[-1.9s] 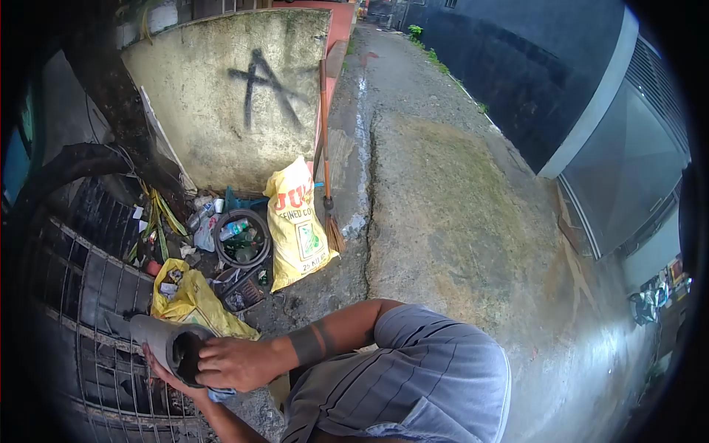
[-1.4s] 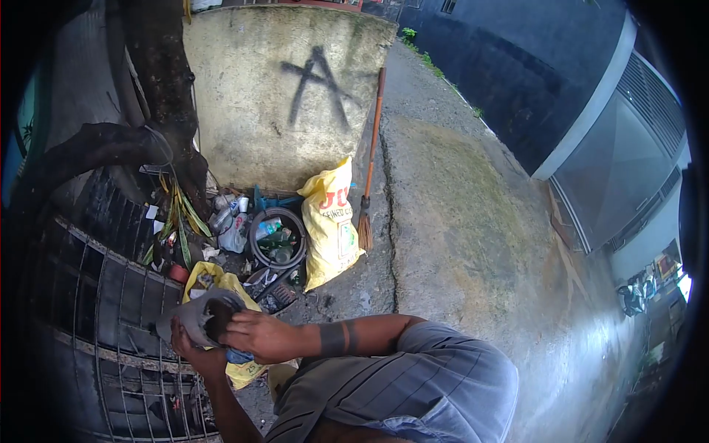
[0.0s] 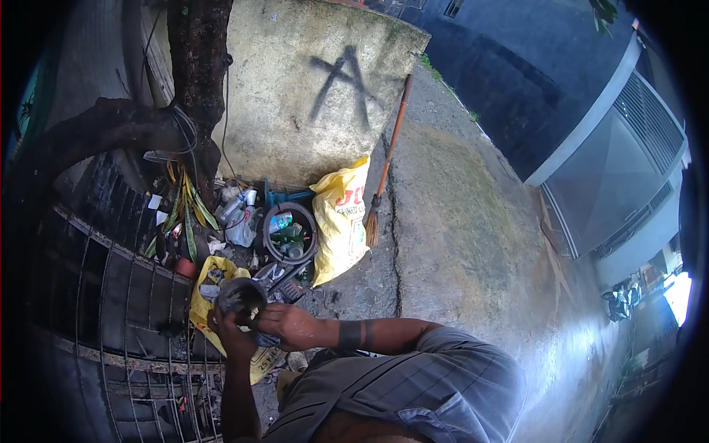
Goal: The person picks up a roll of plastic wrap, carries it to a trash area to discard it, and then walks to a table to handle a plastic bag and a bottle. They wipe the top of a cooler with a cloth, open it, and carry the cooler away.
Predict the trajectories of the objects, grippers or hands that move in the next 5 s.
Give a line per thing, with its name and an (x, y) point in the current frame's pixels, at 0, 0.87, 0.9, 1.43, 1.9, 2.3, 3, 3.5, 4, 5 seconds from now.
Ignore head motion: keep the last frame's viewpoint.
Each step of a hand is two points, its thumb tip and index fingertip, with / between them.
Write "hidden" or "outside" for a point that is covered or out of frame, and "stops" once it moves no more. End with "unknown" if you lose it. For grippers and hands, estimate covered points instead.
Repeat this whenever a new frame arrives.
plastic wrap roll (tube): (238, 300) (151, 273) (153, 272) (182, 266) (179, 280) (170, 289) stops
small blue-grey rag: (266, 338) (314, 276) (313, 274) (316, 277) (307, 289) (298, 301) (190, 286) hidden hidden hidden
left hand: (260, 320)/(235, 307) (164, 284)/(141, 287) (168, 283)/(144, 285) (177, 250)/(155, 245) (160, 277)/(140, 266) (215, 304)/(209, 299) (203, 295)/(189, 295) (301, 394)/(291, 395) (336, 389)/(326, 390) (387, 304)/(383, 301)
right hand: (278, 336)/(254, 321) (288, 290)/(282, 264) (286, 288)/(279, 261) (289, 281)/(283, 257) (303, 288)/(297, 262) (295, 297)/(292, 279) (314, 322)/(315, 302) (377, 341)/(382, 330) (431, 346)/(433, 338) (471, 306)/(469, 308)

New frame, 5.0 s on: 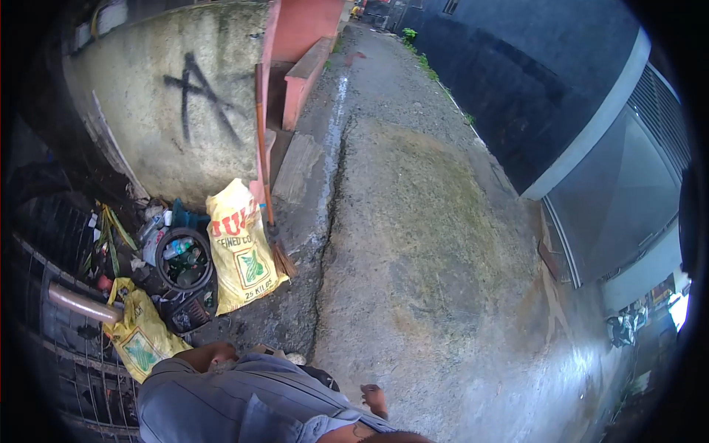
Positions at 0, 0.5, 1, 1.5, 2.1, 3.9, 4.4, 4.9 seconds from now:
left hand: (235, 361)/(235, 356) (356, 287)/(348, 281) (323, 292)/(312, 291) (389, 188)/(381, 192) (397, 190)/(391, 192) (486, 173)/(486, 179) (511, 179)/(511, 185) (506, 177)/(506, 181)
right hand: (361, 385)/(362, 386) (371, 394)/(372, 395) (468, 299)/(467, 302) (436, 270)/(435, 271) (458, 241)/(458, 242) (425, 128)/(425, 127) (454, 159)/(451, 158) (472, 161)/(467, 159)

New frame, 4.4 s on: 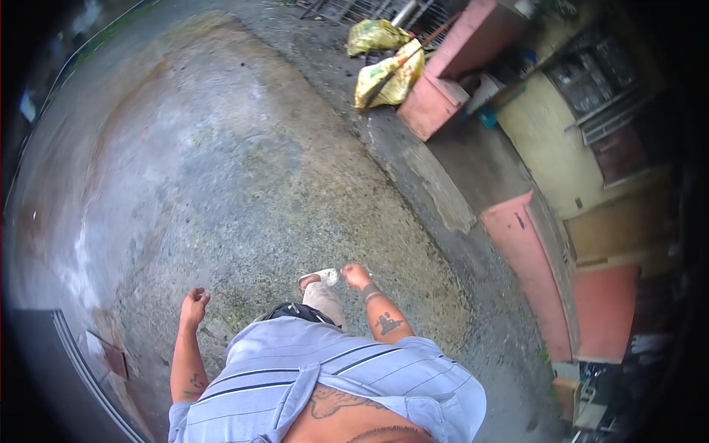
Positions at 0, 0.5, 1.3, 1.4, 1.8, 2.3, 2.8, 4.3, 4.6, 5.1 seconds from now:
left hand: (207, 294)/(201, 289) (219, 357)/(215, 353) (185, 375)/(186, 379) (187, 379)/(191, 382) (171, 359)/(177, 361) (61, 290)/(64, 295) (92, 309)/(96, 310) (42, 291)/(44, 292) (39, 306)/(41, 306) unknown
right hand: (339, 268)/(342, 270) (308, 311)/(317, 313) (232, 251)/(236, 254) (212, 233)/(215, 236) (126, 227)/(129, 224) (113, 218)/(116, 217) (59, 197)/(61, 196) (25, 271)/(26, 271) (26, 272)/(27, 271) (29, 284)/(30, 280)

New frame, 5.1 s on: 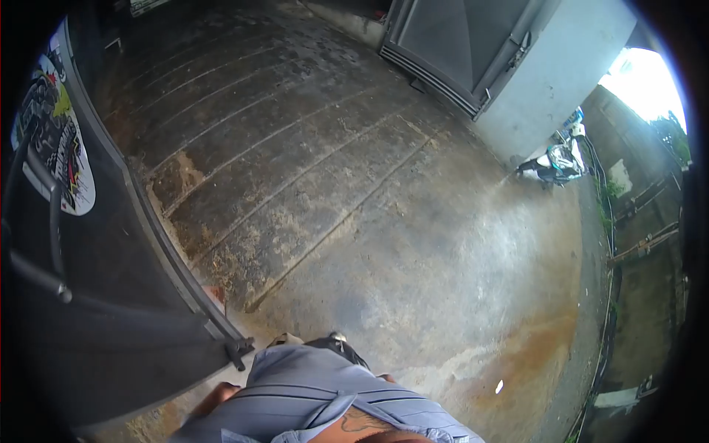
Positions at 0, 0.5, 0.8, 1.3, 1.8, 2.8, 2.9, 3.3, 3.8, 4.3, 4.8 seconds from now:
left hand: (242, 396)/(245, 390) (237, 315)/(237, 321) (218, 210)/(216, 215) (226, 144)/(226, 146) (221, 105)/(220, 108) (215, 53)/(214, 57) (207, 43)/(206, 46) (209, 7)/(207, 9) (206, 17)/(206, 18) (202, 0)/(200, 3) outside/(199, 1)
right hand: (373, 373)/(372, 378) (382, 226)/(385, 229) (347, 217)/(350, 220) (334, 103)/(337, 105) (309, 89)/(309, 91) (265, 28)/(267, 29) (260, 26)/(262, 27) (250, 19)/(251, 20) (250, 11)/(251, 10) outside outside

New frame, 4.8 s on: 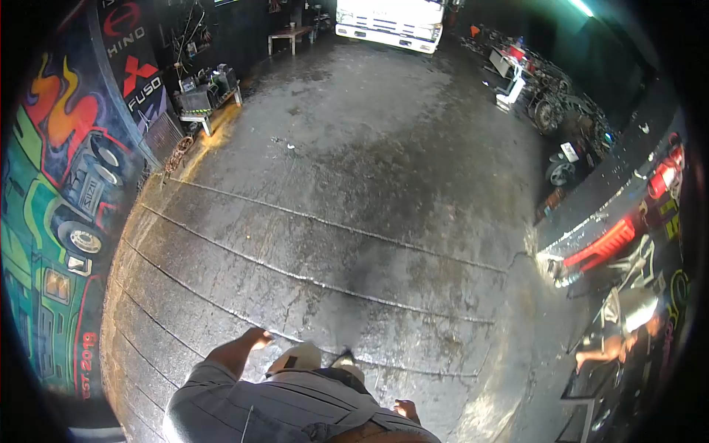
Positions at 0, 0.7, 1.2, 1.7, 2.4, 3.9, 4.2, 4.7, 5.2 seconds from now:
left hand: (272, 339)/(266, 338) (376, 156)/(370, 158) (377, 151)/(371, 154) (410, 100)/(404, 102) (429, 81)/(426, 82) (466, 70)/(466, 70) (475, 62)/(474, 62) (481, 58)/(480, 59) (482, 65)/(481, 65)
right hand: (395, 399)/(395, 396) (445, 253)/(445, 255) (475, 198)/(475, 199) (484, 135)/(484, 136) (496, 113)/(497, 115) (509, 88)/(510, 89) (506, 79)/(507, 80) stops

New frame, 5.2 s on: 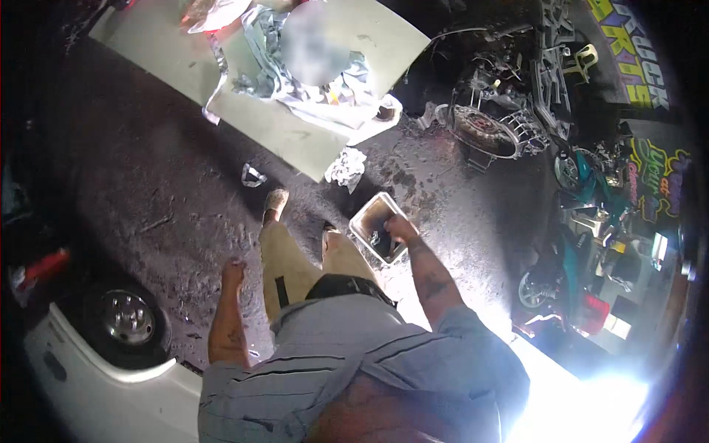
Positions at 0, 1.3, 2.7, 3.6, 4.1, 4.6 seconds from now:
translucent white plastic bag: (219, 12) (219, 12) outside outside outside (206, 2)
left hand: (244, 260)/(240, 258) (257, 164)/(257, 163) (204, 11)/(204, 10) outside (154, 17)/outside (165, 23)/(166, 14)
right hand: (383, 224)/(386, 221) (327, 230)/(330, 230) (308, 171)/(329, 148) (242, 133)/(266, 103) (230, 123)/(243, 108) (228, 33)/(246, 17)

